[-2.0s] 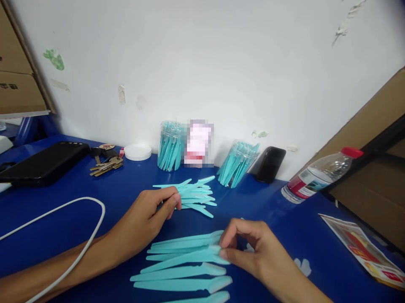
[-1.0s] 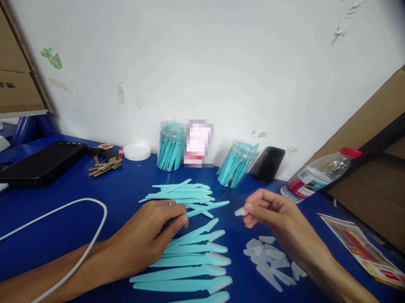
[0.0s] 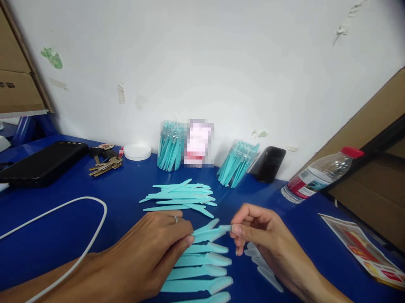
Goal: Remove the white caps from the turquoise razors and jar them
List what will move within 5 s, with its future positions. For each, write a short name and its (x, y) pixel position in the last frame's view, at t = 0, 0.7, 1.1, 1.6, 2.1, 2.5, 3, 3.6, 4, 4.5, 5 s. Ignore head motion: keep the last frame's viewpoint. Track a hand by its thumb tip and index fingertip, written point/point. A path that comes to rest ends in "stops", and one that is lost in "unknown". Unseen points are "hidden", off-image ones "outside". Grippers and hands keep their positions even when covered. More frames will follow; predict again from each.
turquoise razor: (201, 233) (186, 267) (186, 267) (186, 267) (186, 267) (186, 267) (186, 267) (186, 267) (186, 267) hidden hidden
translucent white razor cap: (225, 228) (221, 272) (221, 272) (221, 272) (221, 272) (221, 272) (221, 272) (221, 272) (221, 272) hidden hidden
turquoise razor: hidden hidden hidden hidden hidden (196, 208) (200, 205) (201, 215) (196, 222) (191, 273) (191, 273)
translucent white razor cap: hidden hidden hidden (244, 230) (241, 220) (249, 208) (239, 200) (229, 211) (224, 223) (212, 249) (212, 249)
translucent white razor cap: hidden hidden hidden (241, 230) (237, 219) (238, 215) (238, 215) (238, 215) (238, 215) (238, 215) (240, 208)
left hand: (189, 232)/(177, 259) (177, 206)/(184, 204) (173, 204)/(174, 202) (172, 200)/(172, 204) (170, 193)/(168, 201) (187, 208)/(173, 221) (189, 205)/(174, 222) (194, 213)/(179, 230) (190, 210)/(177, 226) (184, 201)/(177, 216) (190, 214)/(179, 231)
right hand: (229, 230)/(234, 234) (249, 215)/(249, 217) (258, 252)/(251, 251) (244, 230)/(242, 237) (240, 216)/(240, 223) (246, 199)/(247, 203) (242, 199)/(239, 198) (233, 211)/(231, 211) (225, 228)/(231, 229) (245, 206)/(242, 210) (240, 209)/(237, 208)

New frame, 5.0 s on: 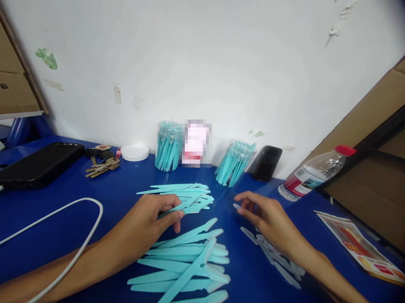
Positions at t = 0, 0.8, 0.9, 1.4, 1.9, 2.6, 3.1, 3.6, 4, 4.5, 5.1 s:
turquoise razor: (189, 272) (189, 272) (189, 272) (189, 272) (189, 272) (184, 280) hidden hidden hidden hidden hidden
turquoise razor: (184, 205) (192, 217) (192, 220) (196, 231) (199, 234) hidden hidden hidden hidden hidden hidden
translucent white razor cap: (237, 207) (227, 217) (225, 219) (218, 226) (223, 232) hidden hidden hidden hidden hidden hidden
turquoise razor: hidden (185, 212) (185, 214) (189, 224) (194, 229) (185, 218) (185, 220) (186, 219) (186, 217) (186, 217) (187, 220)
left hand: (188, 213)/(176, 231) (187, 217)/(176, 240) (188, 218)/(176, 242) (190, 227)/(176, 251) (192, 234)/(184, 256) (189, 219)/(182, 236) (191, 221)/(181, 238) (187, 219)/(184, 235) stops
right hand: (237, 208)/(234, 207) (229, 215)/(230, 215) (227, 218)/(228, 217) (220, 230)/(223, 225) (212, 236)/(220, 237) (207, 263)/(202, 255) outside/(199, 225) (215, 270)/(209, 224) (220, 230)/(215, 222) (226, 226)/(226, 226) (237, 226)/(239, 227)

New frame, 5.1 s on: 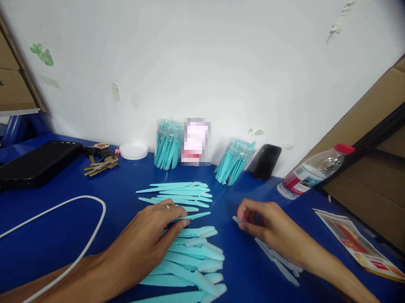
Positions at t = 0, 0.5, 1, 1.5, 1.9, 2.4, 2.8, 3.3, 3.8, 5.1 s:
turquoise razor: (187, 218) (188, 217) (189, 218) (190, 216) (192, 221) (194, 230) (199, 240) (182, 256) hidden hidden
translucent white razor cap: (237, 221) (230, 225) (222, 218) (223, 212) (222, 217) (213, 228) (209, 239) (208, 251) hidden hidden
left hand: (186, 217)/(184, 234) (184, 215)/(186, 233) (185, 215)/(183, 234) (185, 217)/(191, 228) (184, 217)/(185, 233) (187, 223)/(184, 242) (186, 236)/(189, 258) (180, 207)/(178, 222) outside/(202, 234) (190, 295)/(213, 218)
right hand: (237, 224)/(239, 225) (227, 211)/(233, 221) (225, 220)/(224, 214) (227, 207)/(232, 219) (225, 210)/(231, 224) (219, 224)/(224, 236) (210, 237)/(218, 248) (206, 253)/(221, 257) (218, 225)/(212, 223) (225, 242)/(230, 241)

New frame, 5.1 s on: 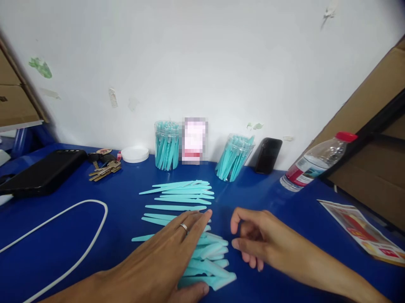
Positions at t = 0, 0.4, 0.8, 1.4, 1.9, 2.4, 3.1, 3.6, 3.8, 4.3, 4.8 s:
turquoise razor: (177, 208) (177, 208) (177, 208) (177, 208) (177, 208) (182, 208) (182, 210) (185, 215) (185, 214) (192, 209) (192, 212)
translucent white razor cap: hidden hidden hidden hidden hidden hidden (257, 215) (256, 214) (249, 208) (234, 208) (228, 207)
pile of capped turquoise razors: (196, 259) (199, 259) (199, 260) (197, 258) (200, 259) (187, 255) stops
left hand: (195, 288)/(213, 214) (194, 284)/(213, 215) (194, 285)/(218, 217) (186, 231)/(188, 244) (188, 244)/(198, 245) (170, 205)/(170, 212) (173, 209)/(172, 215) (174, 211)/(173, 221) (173, 209)/(172, 219) (183, 211)/(186, 211) (181, 209)/(182, 214)
right hand: (227, 236)/(232, 236) (222, 235)/(223, 238) (221, 242)/(227, 243) (233, 210)/(238, 215) (224, 235)/(230, 250) (255, 208)/(253, 214) (268, 214)/(267, 221) (271, 217)/(263, 222) (261, 211)/(254, 214) (235, 206)/(241, 209) (230, 212)/(232, 208)

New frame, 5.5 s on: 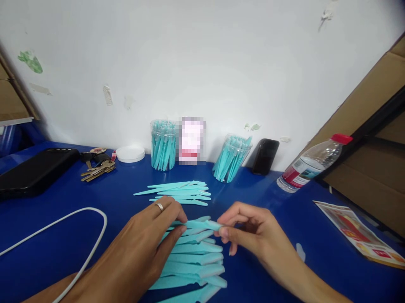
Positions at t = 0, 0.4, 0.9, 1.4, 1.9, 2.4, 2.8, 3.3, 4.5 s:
turquoise razor: (191, 225) (191, 228) (180, 242) (180, 245) hidden hidden hidden hidden hidden
translucent white razor cap: (215, 226) (214, 228) (211, 240) (210, 244) hidden hidden hidden hidden hidden
pile of translucent white caps: (288, 248) (288, 248) (288, 248) (288, 248) (288, 248) (288, 248) (259, 227) (240, 217) (240, 217)
left hand: (179, 222)/(183, 231) (180, 225)/(187, 236) (162, 186)/(167, 190) (166, 200)/(172, 179) (163, 192)/(159, 198) (160, 193)/(158, 200) (160, 192)/(160, 198) (162, 191)/(160, 198) (174, 191)/(158, 209)
right hand: (213, 234)/(219, 228) (211, 232)/(215, 229) (212, 240)/(214, 246) (241, 199)/(236, 200) (268, 228)/(267, 225) (280, 225)/(277, 202) (243, 224)/(235, 202) (230, 179)/(230, 187) (233, 191)/(237, 199)

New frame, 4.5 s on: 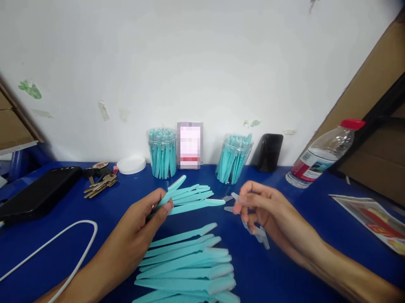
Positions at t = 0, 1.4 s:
turquoise razor: (193, 205) (179, 253)
translucent white razor cap: (236, 197) (211, 242)
turquoise razor: (168, 194) (159, 184)
left hand: (174, 201)/(159, 221) (163, 188)/(163, 202)
right hand: (236, 196)/(242, 203) (217, 237)/(213, 245)

